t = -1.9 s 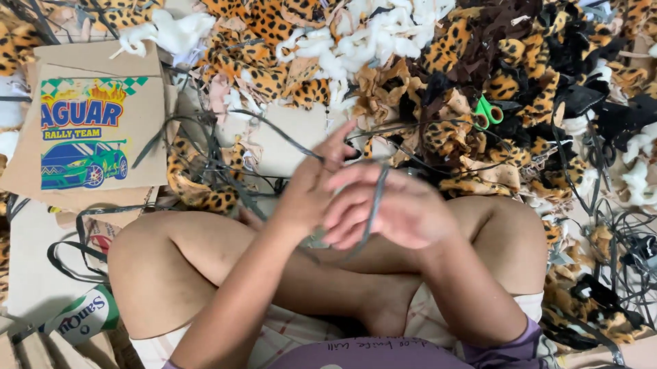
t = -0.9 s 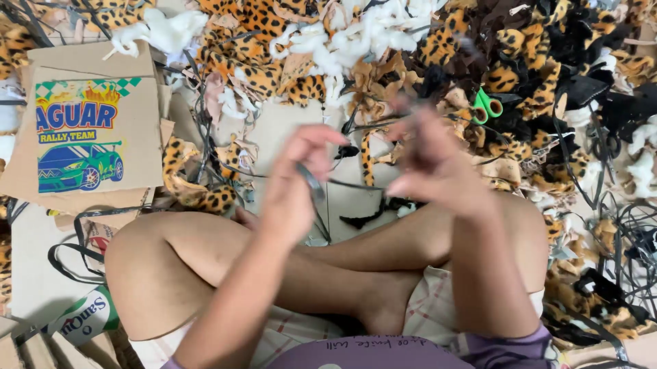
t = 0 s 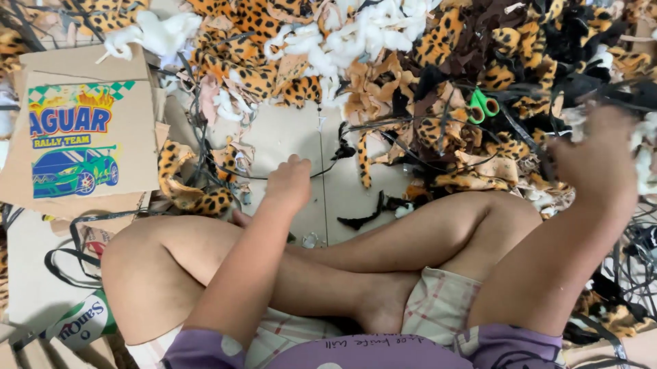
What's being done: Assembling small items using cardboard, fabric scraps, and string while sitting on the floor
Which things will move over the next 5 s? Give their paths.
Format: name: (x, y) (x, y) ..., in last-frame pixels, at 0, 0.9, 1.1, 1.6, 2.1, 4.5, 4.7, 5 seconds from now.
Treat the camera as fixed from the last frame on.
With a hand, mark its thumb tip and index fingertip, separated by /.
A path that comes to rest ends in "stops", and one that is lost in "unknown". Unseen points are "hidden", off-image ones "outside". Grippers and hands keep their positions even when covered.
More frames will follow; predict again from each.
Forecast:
black plastic strap: (331, 167) (321, 175) (316, 174) (332, 173) (303, 193) stops
black plastic strap: hidden hidden hidden hidden (195, 161) (417, 187) (344, 175) (334, 147)
left hand: (301, 188)/(303, 174) (289, 193)/(295, 195) (290, 192)/(295, 191) (303, 187)/(306, 181) (186, 159)/(185, 156) (385, 248)/(388, 259) (365, 213)/(375, 229) (364, 212)/(371, 229)
right hand: (561, 145)/(581, 117) (579, 129)/(575, 134) (538, 108)/(533, 117) (388, 179)/(396, 160) (269, 175)/(257, 164) unknown

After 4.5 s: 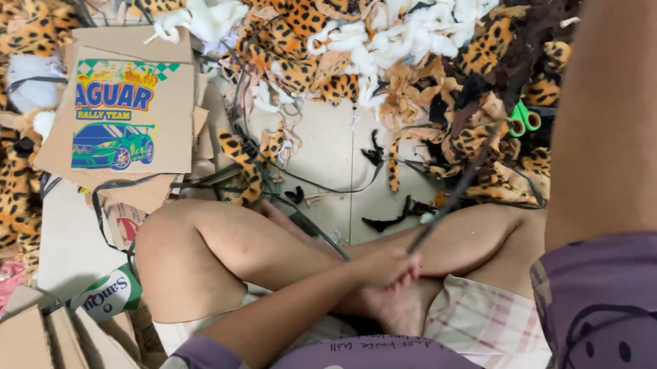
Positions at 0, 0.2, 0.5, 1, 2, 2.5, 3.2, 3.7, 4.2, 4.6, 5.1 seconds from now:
black plastic strap: (339, 191) (339, 191) (339, 191) (339, 191) (346, 174) (373, 172) (298, 175) (298, 175) (298, 175) hidden hidden
black plastic strap: (452, 200) (375, 179) (368, 150) (367, 155) (368, 141) (379, 132) (391, 112) stops
cardboard with rally car print: (127, 116) (127, 116) (127, 116) (127, 116) (127, 116) (127, 116) (127, 116) (127, 116) (129, 125) (130, 48) (371, 155)
left hand: (411, 258)/(412, 269) (391, 220)/(399, 237) (390, 219)/(396, 236) (364, 210)/(361, 210) (362, 210)/(350, 205) (355, 183)/(359, 167) (344, 162)/(341, 143) (132, 142)/(82, 140) (103, 138)/(84, 152) (78, 113)/(86, 123) (333, 174)/(324, 176)

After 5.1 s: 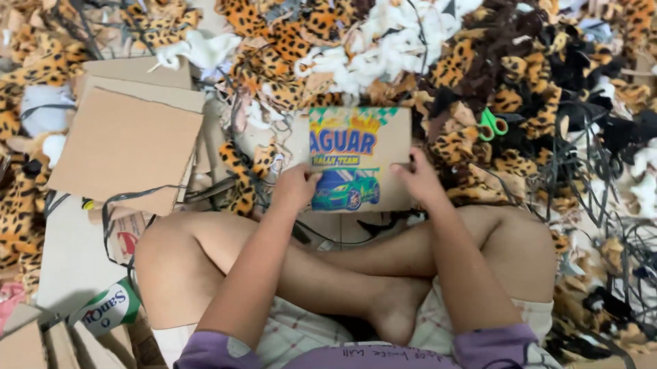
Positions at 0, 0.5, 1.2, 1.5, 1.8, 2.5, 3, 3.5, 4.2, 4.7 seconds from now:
black plastic strap: (380, 98) (380, 98) (377, 113) (342, 89) (363, 99) stops
cardboard with rally car print: (356, 159) (352, 168) stops
left hand: (322, 177)/(314, 179) (325, 190)/(305, 169) (344, 203)/(341, 156) (346, 206)/(341, 157) (344, 205)/(342, 158) (343, 204)/(343, 159) (338, 209)/(343, 157) (340, 211)/(344, 160) (296, 188)/(295, 189) (342, 190)/(341, 145)
right hand: (394, 166)/(404, 150) (380, 177)/(385, 150) (360, 122)/(369, 121) (333, 100)/(337, 109) (370, 216)/(365, 217) (351, 212)/(353, 182) (360, 219)/(365, 162) (364, 221)/(366, 159) stops

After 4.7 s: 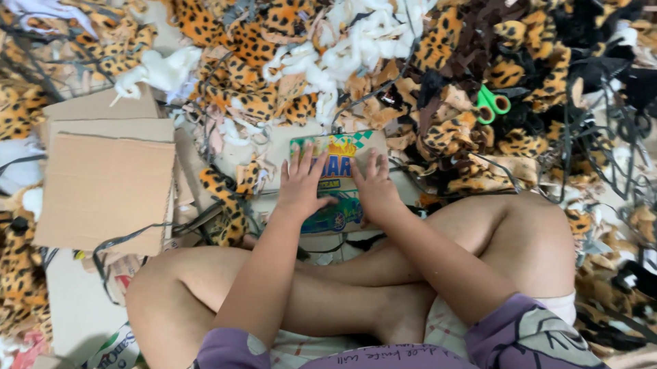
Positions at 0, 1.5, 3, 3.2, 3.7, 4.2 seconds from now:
small leopard-print fabric scrap: hidden hidden hidden hidden (288, 90) (264, 38)
left hand: (332, 199)/(324, 151) (339, 211)/(332, 157) (327, 202)/(335, 146) (322, 193)/(335, 145) (292, 122)/(278, 94) (254, 94)/(256, 85)
right hand: (363, 228)/(354, 159) (355, 200)/(354, 146) (364, 214)/(351, 151) (364, 216)/(350, 151) (306, 117)/(299, 97) (285, 42)/(284, 32)

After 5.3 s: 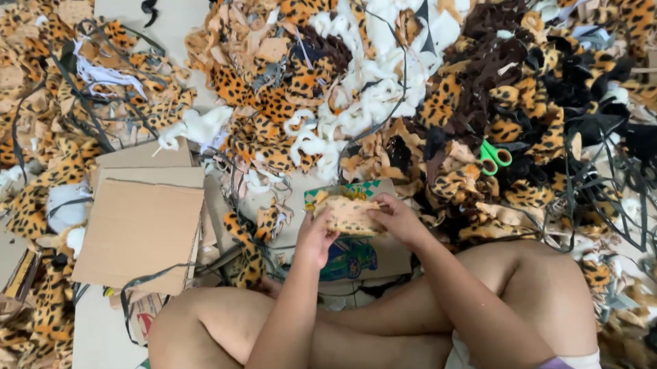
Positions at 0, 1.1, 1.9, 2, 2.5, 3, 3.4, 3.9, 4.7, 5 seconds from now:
small leopard-print fabric scrap: (349, 214) (345, 213) (335, 203) stops
larger leopard-print fabric scrap: hidden hidden hidden hidden hidden hidden (282, 115) (282, 115) (323, 105) (369, 217)
left hand: (330, 211)/(323, 207) (331, 215)/(323, 211) (314, 211)/(311, 213) (314, 211)/(311, 213) (340, 214)/(333, 201) (344, 221)/(333, 202) (318, 196)/(307, 178) (287, 152)/(267, 130) (287, 152)/(271, 129) (336, 208)/(336, 199)
right hand: (367, 214)/(368, 206) (360, 213)/(363, 199) (357, 200)/(362, 188) (358, 200)/(361, 190) (350, 217)/(348, 207) (347, 219)/(340, 201) (342, 213)/(338, 192) (283, 126)/(273, 103) (331, 86)/(324, 85) (372, 186)/(358, 197)

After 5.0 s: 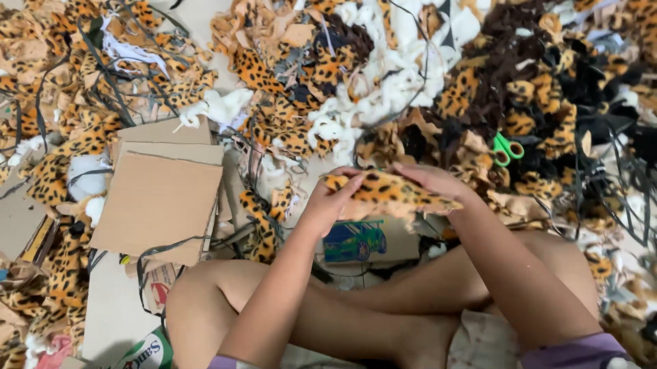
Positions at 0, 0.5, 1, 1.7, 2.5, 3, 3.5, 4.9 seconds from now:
larger leopard-print fabric scrap: (388, 197) (376, 222) (358, 214) (372, 220) (363, 235) (373, 214) (363, 204) (372, 236)
left hand: (359, 185)/(358, 177) (348, 205)/(346, 201) (351, 206)/(348, 204) (344, 216)/(338, 211) (352, 236)/(347, 223) (382, 209)/(365, 203) (333, 202)/(320, 192) (329, 225)/(317, 216)
right hand: (395, 165)/(379, 176) (402, 217)/(393, 205) (380, 235)/(374, 205) (403, 198)/(397, 196) (383, 209)/(389, 197) (377, 194)/(373, 196) (395, 215)/(390, 203) (390, 233)/(392, 213)

